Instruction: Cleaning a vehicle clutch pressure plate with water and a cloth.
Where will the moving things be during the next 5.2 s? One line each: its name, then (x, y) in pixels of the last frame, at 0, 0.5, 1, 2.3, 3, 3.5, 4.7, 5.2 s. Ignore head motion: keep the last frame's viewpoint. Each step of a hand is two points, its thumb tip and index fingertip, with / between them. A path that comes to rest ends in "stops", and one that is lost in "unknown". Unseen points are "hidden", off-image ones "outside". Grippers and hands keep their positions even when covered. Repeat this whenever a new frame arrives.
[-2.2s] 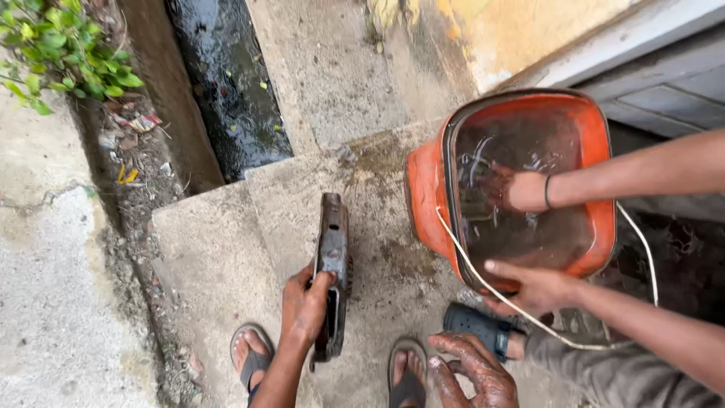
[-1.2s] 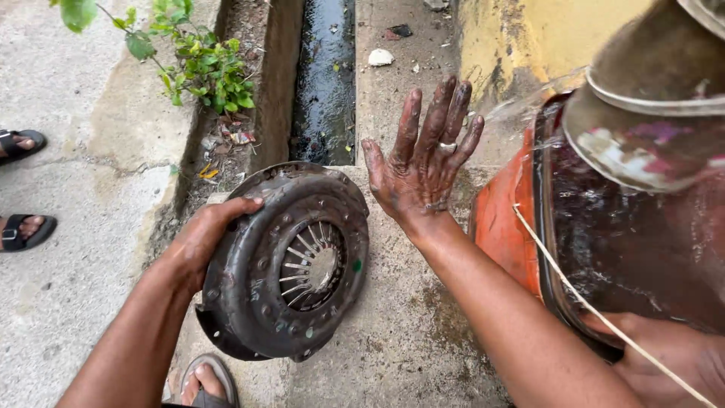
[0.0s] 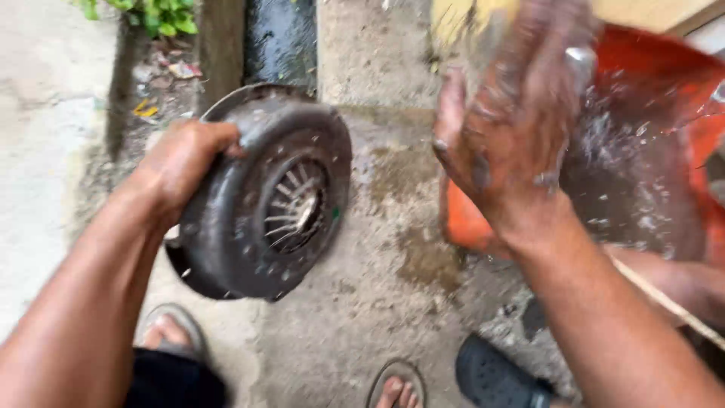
round metal clutch pressure plate: (266, 193) (272, 191) (288, 190) (346, 184) (341, 201) (320, 186) stops
small dirty white pail: outside outside outside outside outside outside (647, 114) (681, 77)
left hand: (227, 141)/(233, 156) (270, 166)/(264, 159) (272, 82)/(253, 89) (383, 113)/(354, 94) (351, 118)/(340, 108) (290, 140)/(294, 68) (388, 133)/(387, 90) (363, 156)/(370, 111)
right hand: (427, 86)/(496, 5) (304, 188)/(312, 115) (283, 177)/(336, 140) (396, 150)/(409, 153) (435, 191)/(434, 176) (605, 202)/(630, 163) (615, 239)/(608, 259) (619, 265)/(587, 293)

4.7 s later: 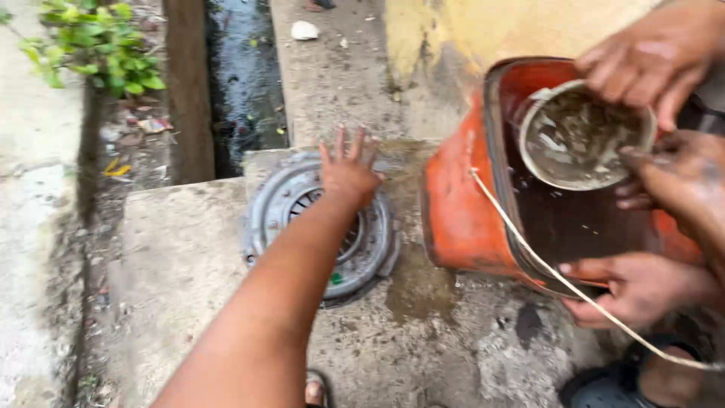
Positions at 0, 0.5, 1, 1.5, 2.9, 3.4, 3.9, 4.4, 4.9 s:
small dirty white pail: (586, 136) (604, 106) (485, 156) (397, 316) (403, 334) stops
left hand: (373, 175)/(366, 138) (354, 199)/(354, 158) (296, 283)/(279, 241) (284, 278)/(284, 258) (404, 256)/(385, 215) (404, 251)/(386, 215) (408, 261)/(380, 220) (405, 284)/(377, 234) (389, 261)/(393, 224)
right hand: (585, 241)/(584, 259) (593, 263)/(572, 293) (592, 201)/(565, 194) (439, 307)/(424, 274) (530, 321)/(520, 326) unknown

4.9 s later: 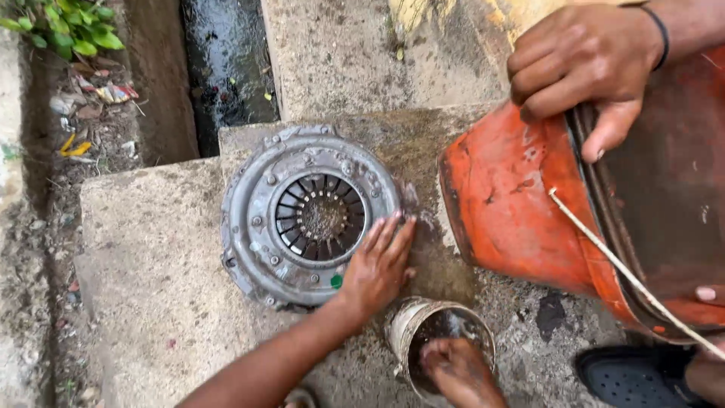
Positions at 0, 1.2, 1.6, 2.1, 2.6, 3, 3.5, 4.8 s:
round metal clutch pressure plate: (315, 216) (315, 216) (315, 216) (315, 216) (315, 216) (318, 248) (319, 240) (327, 222)
left hand: (406, 264)/(409, 222) (404, 245)/(378, 205) (427, 260)/(402, 212) (372, 351)/(370, 302) (327, 336)/(348, 291) (294, 222)/(277, 207) (260, 211)/(239, 212) (392, 304)/(391, 262)
right hand: (429, 345)/(423, 352) (440, 302)/(420, 301) (435, 347)/(429, 341) (419, 343)/(407, 357) (447, 374)/(450, 381) (417, 275)/(416, 271) (410, 250)/(402, 247) (423, 358)/(428, 360)

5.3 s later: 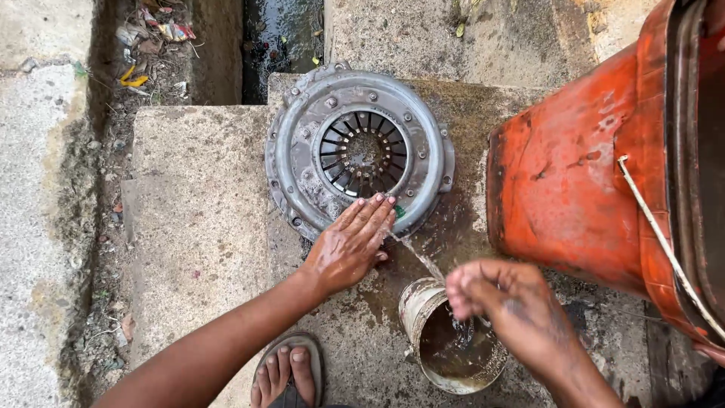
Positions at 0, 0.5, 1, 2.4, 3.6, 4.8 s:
left hand: (394, 243)/(402, 200) (392, 273)/(405, 216) (376, 252)/(393, 201) (333, 169)/(309, 129) (380, 181)/(330, 133) (444, 249)/(442, 189)
right hand: (461, 270)/(445, 276) (441, 329)/(437, 327) (463, 218)/(435, 240) (334, 173)/(332, 133) (436, 239)/(429, 263) (446, 317)/(450, 320)

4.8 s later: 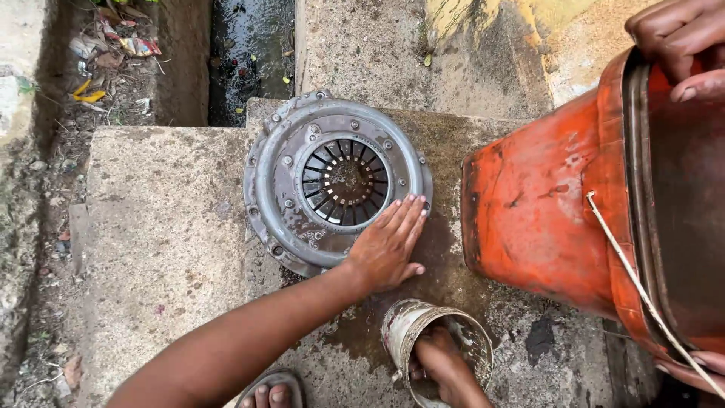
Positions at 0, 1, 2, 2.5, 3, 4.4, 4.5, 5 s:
left hand: (421, 276)/(419, 216) (387, 266)/(400, 226) (334, 281)/(345, 238) (351, 269)/(335, 228) (333, 279)/(334, 245) (306, 283)/(296, 247) (288, 275)/(260, 234) (283, 256)/(271, 243)
right hand: (423, 342)/(426, 345) (661, 117)/(701, 95) (567, 194)/(595, 183) (415, 298)/(397, 301) (395, 368)/(393, 374) (369, 305)/(351, 252) (355, 304)/(333, 248) (346, 301)/(317, 247)

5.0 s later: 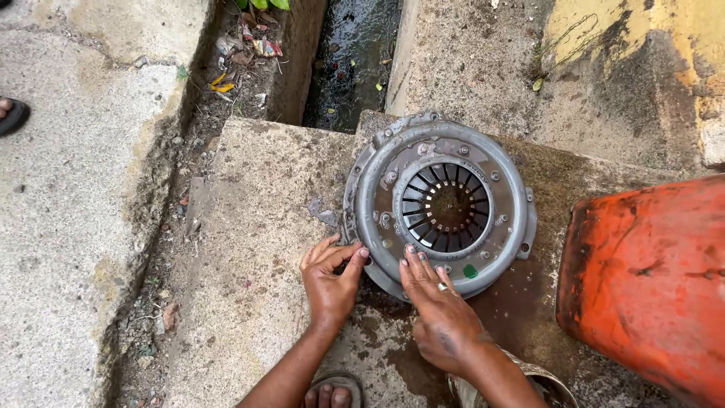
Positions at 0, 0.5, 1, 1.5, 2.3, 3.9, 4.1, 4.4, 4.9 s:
left hand: (371, 260)/(362, 245) (384, 266)/(370, 253) (403, 280)/(359, 239) (384, 274)/(355, 240) (412, 252)/(353, 211) (435, 225)/(399, 166) (439, 209)/(410, 140) (446, 208)/(421, 150) (444, 212)/(441, 151)
right hand: (430, 321)/(410, 260) (516, 369)/(500, 383) (512, 363)/(500, 384) (500, 393)/outside (520, 357)/(517, 364) unknown

